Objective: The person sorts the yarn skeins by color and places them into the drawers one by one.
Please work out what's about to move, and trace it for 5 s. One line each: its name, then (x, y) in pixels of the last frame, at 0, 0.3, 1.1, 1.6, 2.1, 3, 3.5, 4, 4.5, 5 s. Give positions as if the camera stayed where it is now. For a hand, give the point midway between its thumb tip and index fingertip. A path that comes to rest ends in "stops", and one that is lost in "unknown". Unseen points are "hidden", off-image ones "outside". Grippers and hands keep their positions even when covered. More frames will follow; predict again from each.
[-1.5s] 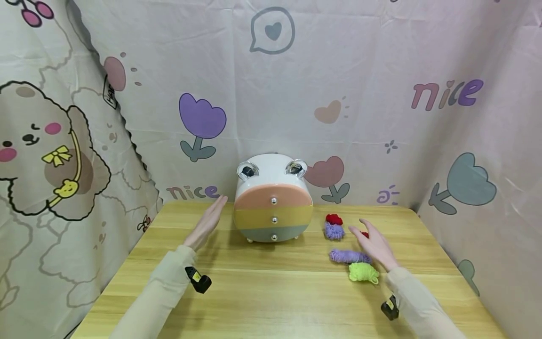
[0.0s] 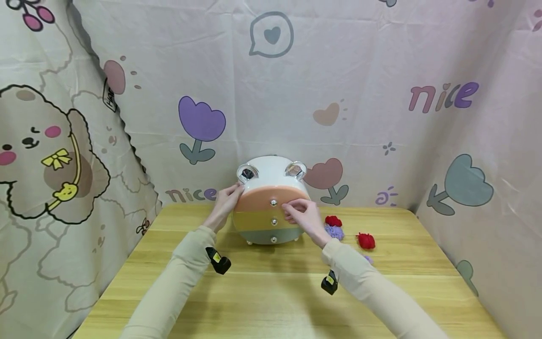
peach drawer with silver knob: (273, 199) (273, 199) (272, 199) (272, 199) (272, 199) (273, 204) (274, 208) (274, 210) stops
right hand: (278, 208) (271, 207) (267, 205) (266, 205) (266, 205) (269, 213) (268, 220) (269, 226) (270, 231) (270, 231)

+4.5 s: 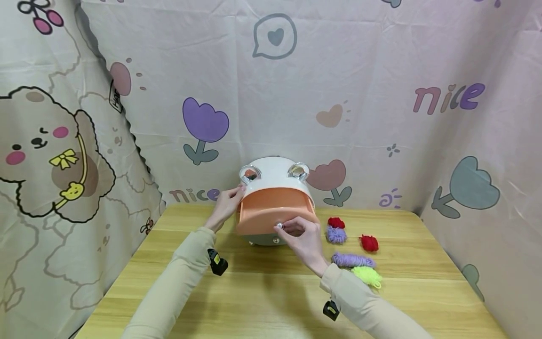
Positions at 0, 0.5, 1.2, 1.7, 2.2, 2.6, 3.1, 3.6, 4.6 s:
right hand: (272, 231) (272, 232) (282, 236) (315, 239) (357, 242) (371, 242) (367, 244) stops

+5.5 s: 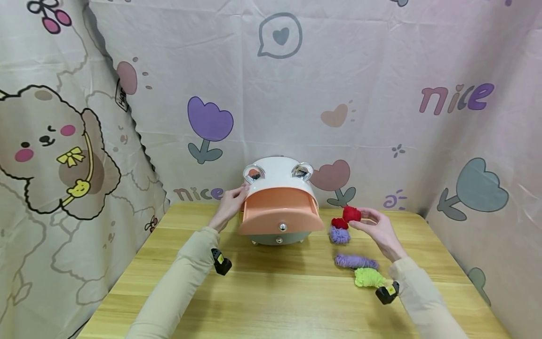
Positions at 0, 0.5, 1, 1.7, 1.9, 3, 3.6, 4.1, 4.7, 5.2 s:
red yarn skein: (351, 215) (333, 199) (306, 188) (274, 196) (255, 210) stops
right hand: (350, 218) (331, 201) (303, 191) (278, 190) (278, 189) (310, 185) (339, 196) (350, 207) (344, 216) (341, 220)

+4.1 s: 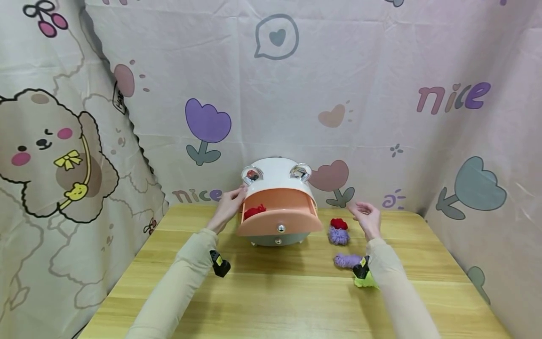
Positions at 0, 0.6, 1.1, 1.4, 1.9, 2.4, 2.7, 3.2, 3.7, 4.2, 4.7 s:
red yarn skein: (339, 223) (339, 223) (337, 224) (337, 222) (339, 222) (342, 218) (343, 213) (339, 202) (327, 192) (312, 194) (302, 195)
right hand: (349, 207) (343, 217) (340, 220) (338, 222) (338, 225) (340, 221) (341, 216) (335, 202) (325, 192) (310, 194) (300, 194)

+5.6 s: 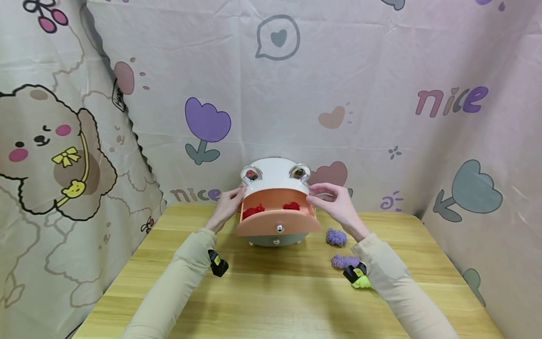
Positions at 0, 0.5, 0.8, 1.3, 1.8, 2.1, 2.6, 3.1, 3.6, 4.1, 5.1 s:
peach drawer with silver knob: (279, 214) (279, 214) (279, 214) (279, 214) (278, 214) (278, 215) (278, 214) (277, 211) (277, 206) (276, 203) (276, 201)
right hand: (305, 195) (310, 200) (305, 211) (286, 231) (276, 234) (274, 233) (274, 233) (273, 226) (272, 217) (271, 212) (271, 207)

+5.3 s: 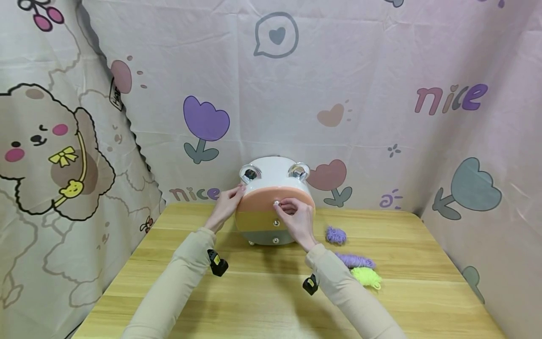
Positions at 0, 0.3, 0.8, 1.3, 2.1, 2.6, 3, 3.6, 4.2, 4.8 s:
right hand: (271, 206) (271, 206) (271, 206) (273, 219) (270, 227) (270, 227) (270, 227) (269, 229) (269, 235) (270, 245)

